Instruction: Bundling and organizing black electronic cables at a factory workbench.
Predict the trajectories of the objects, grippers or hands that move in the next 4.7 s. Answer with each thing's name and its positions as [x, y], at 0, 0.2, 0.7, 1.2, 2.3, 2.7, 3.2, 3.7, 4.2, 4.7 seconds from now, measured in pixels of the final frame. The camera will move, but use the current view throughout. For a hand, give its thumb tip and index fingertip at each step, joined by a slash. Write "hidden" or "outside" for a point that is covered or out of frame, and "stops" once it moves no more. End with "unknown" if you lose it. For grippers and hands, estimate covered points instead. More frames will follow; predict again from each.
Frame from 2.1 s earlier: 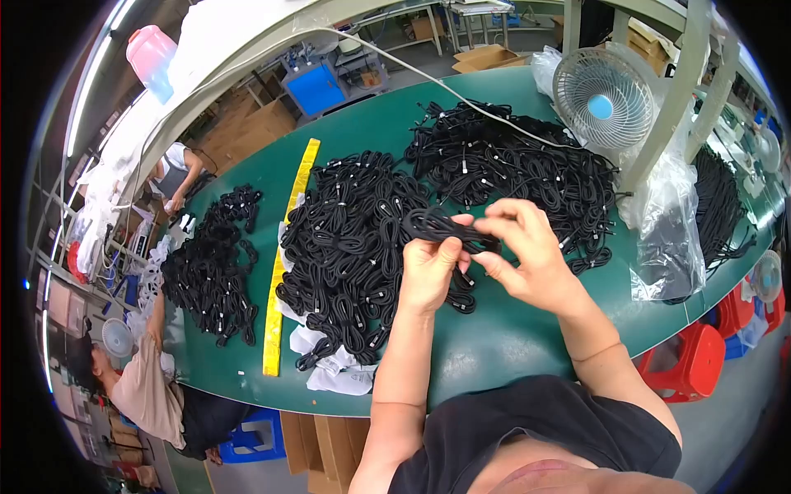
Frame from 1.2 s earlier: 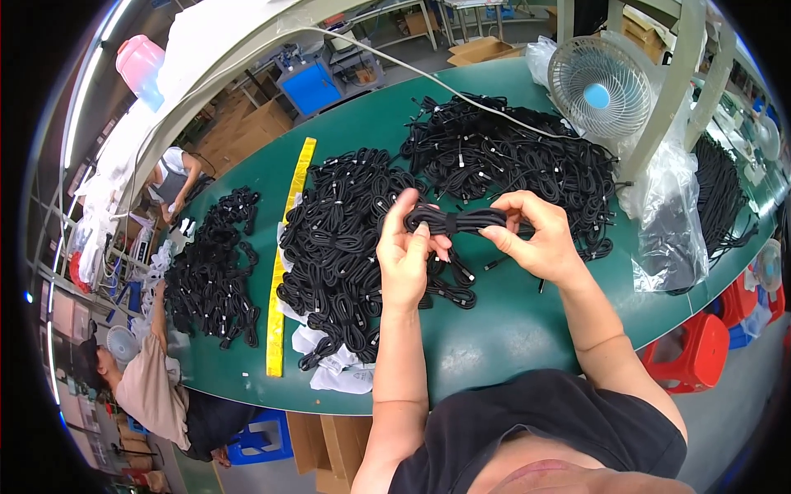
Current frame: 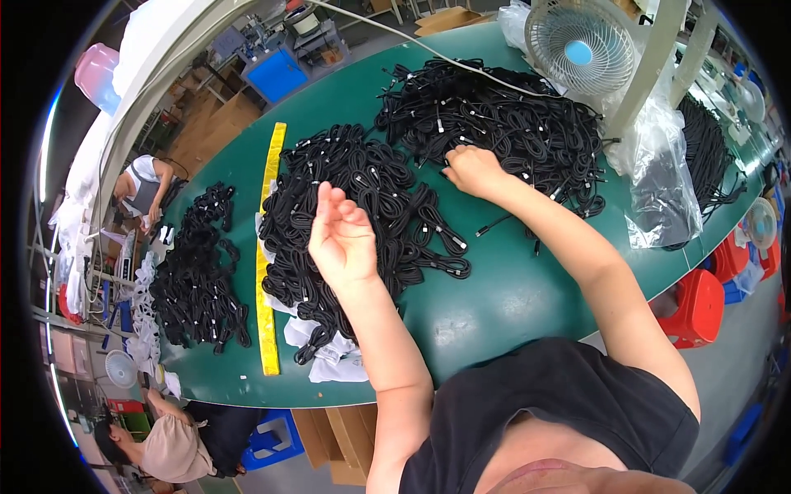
coiled black cable: hidden [447, 146] [418, 157] [434, 175] [423, 189] [448, 181] [433, 184] [447, 192] stops
left hand: [323, 208]/[325, 185] [347, 202]/[349, 181] [410, 172]/[440, 164] [451, 191]/[440, 167] [409, 193]/[423, 160] [451, 205]/[434, 166] [412, 184]/[436, 180] [424, 192]/[439, 181] [433, 191]/[447, 185] [433, 190]/[441, 175]
right hand: [448, 172]/[456, 164] [449, 171]/[451, 168] [484, 162]/[473, 168] [470, 211]/[474, 203] [486, 155]/[480, 142] [464, 144]/[452, 127] [468, 146]/[454, 122] [455, 165]/[464, 161] [457, 174]/[471, 171] [448, 186]/[459, 175]

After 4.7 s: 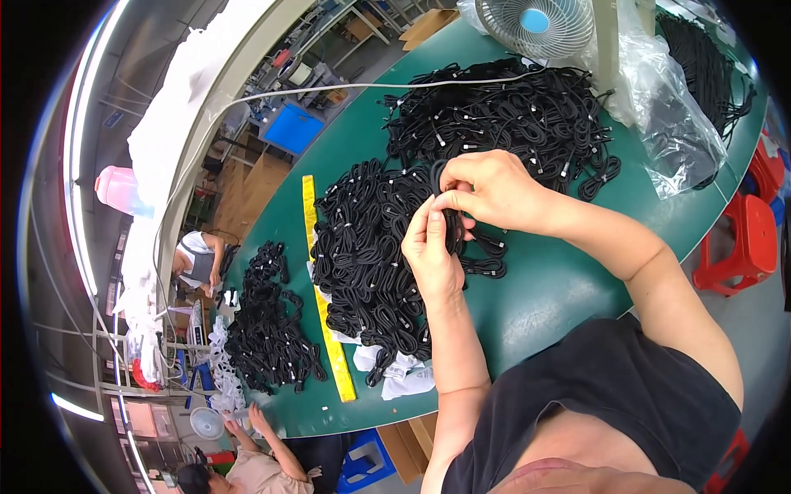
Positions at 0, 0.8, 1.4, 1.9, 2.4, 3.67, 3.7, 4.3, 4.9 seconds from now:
coiled black cable: [449, 207] [461, 195] [473, 180] hidden hidden hidden hidden hidden hidden
coiled black cable: hidden hidden hidden [531, 166] [467, 200] [440, 201] [440, 201] [441, 202] [468, 208]
left hand: [435, 210]/[441, 193] [435, 213]/[451, 198] [479, 209]/[460, 185] [343, 238]/[355, 218] [473, 209]/[477, 190] [437, 208]/[440, 194] [438, 209]/[441, 194] [434, 208]/[443, 196] [476, 217]/[454, 204]
right hand: [446, 202]/[454, 189] [458, 175]/[451, 156] [451, 126]/[461, 137] [537, 185]/[535, 178] [490, 217]/[470, 182] [479, 214]/[481, 207] [478, 214]/[481, 208] [478, 225]/[473, 214] [475, 212]/[458, 183]

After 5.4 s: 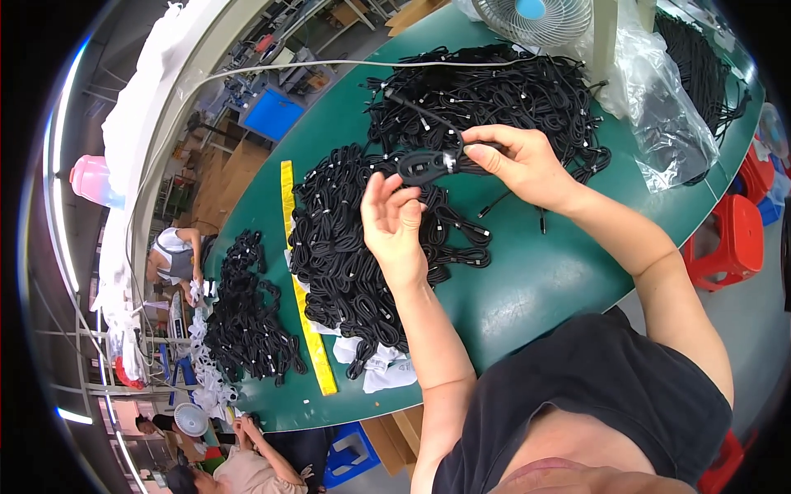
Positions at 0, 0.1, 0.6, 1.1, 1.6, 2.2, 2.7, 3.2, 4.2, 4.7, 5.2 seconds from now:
coiled black cable: [446, 163] [434, 171] [417, 195] [414, 192] [435, 187] [435, 187] [470, 180] [470, 183] [462, 164] [459, 158] hidden
left hand: [417, 198]/[386, 175] [433, 202]/[416, 172] [427, 202]/[417, 181] [422, 200]/[412, 177] [430, 195]/[429, 169] [427, 197]/[432, 165] [448, 194]/[470, 174] [448, 186]/[471, 176] [457, 188]/[446, 167] [454, 180]/[454, 170] [359, 426]/[308, 426]
right hand: [472, 154]/[463, 143] [461, 170]/[451, 154] [472, 197]/[471, 186] [465, 197]/[467, 185] [466, 198]/[468, 192] [471, 217]/[481, 202] [452, 145]/[444, 145] [442, 121]/[453, 153] [466, 97]/[455, 131] [442, 114]/[452, 125] [527, 169]/[518, 161]

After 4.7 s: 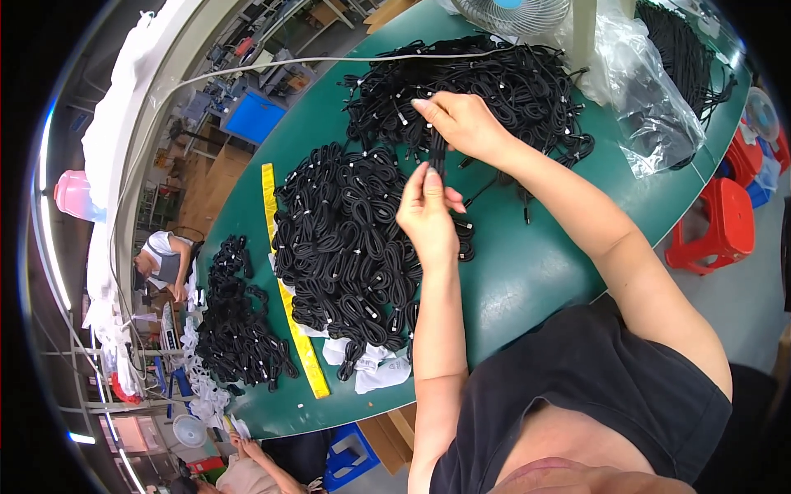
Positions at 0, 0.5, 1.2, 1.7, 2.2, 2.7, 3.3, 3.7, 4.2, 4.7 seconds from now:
coiled black cable: hidden [496, 140] [481, 124] [463, 134] [422, 187] [416, 188] [432, 184] [432, 179] [468, 181] [446, 152]
left hand: [433, 173]/[433, 164] [345, 433]/[294, 436] outside [470, 493]/outside [388, 204]/[406, 165] [402, 196]/[411, 174] [419, 188]/[424, 171] [422, 189]/[434, 169] [448, 189]/[474, 177] [428, 187]/[422, 166]
right hand: [419, 107]/[429, 117] [508, 159]/[499, 151] [487, 148]/[481, 134] [459, 138]/[460, 130] [430, 211]/[428, 158] [459, 198]/[458, 182] [457, 201]/[463, 189] [453, 205]/[463, 188] [451, 129]/[447, 132] [461, 108]/[450, 106]

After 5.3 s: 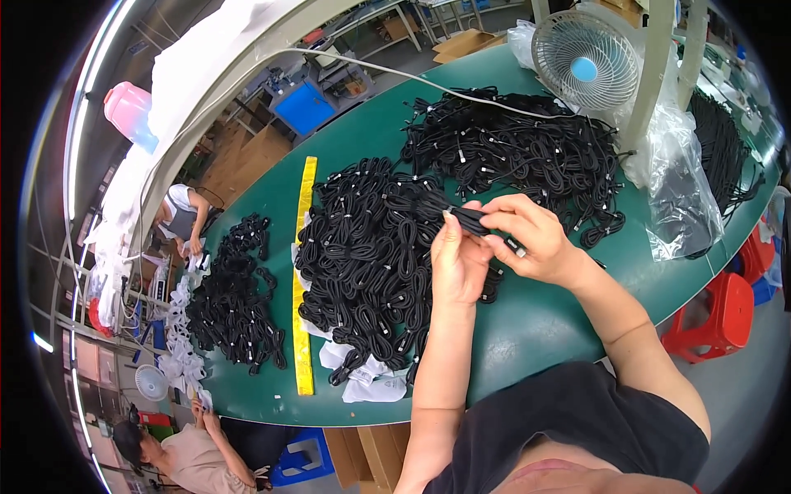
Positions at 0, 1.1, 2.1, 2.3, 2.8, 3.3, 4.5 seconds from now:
coiled black cable: [467, 219] [480, 221] [510, 244] [515, 217] [494, 209] hidden hidden
left hand: [442, 214]/[472, 203] [490, 235]/[495, 218] [493, 248]/[530, 237] [507, 237]/[518, 221] [491, 230]/[481, 206] [362, 235]/[343, 225] unknown
right hand: [491, 235]/[490, 219] [504, 233]/[506, 228] [509, 198]/[494, 189] [515, 180]/[513, 171] [508, 177]/[506, 176] [501, 180]/[497, 171] [479, 214]/[460, 202]

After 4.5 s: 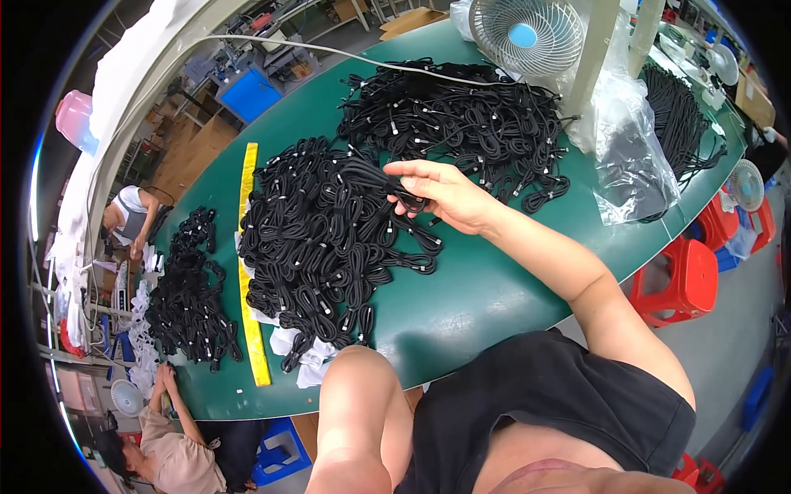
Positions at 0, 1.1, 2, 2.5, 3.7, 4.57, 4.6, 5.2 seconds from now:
coiled black cable: [386, 184] [415, 197] [415, 216] [380, 213] [391, 205] [448, 232] [448, 233] [439, 203]
right hand: [405, 183]/[387, 173] [429, 234]/[416, 152] [424, 218]/[400, 170] [422, 222]/[429, 211] [429, 209]/[431, 205] [445, 196]/[443, 190] [446, 200]/[444, 195] [438, 158]/[430, 152]

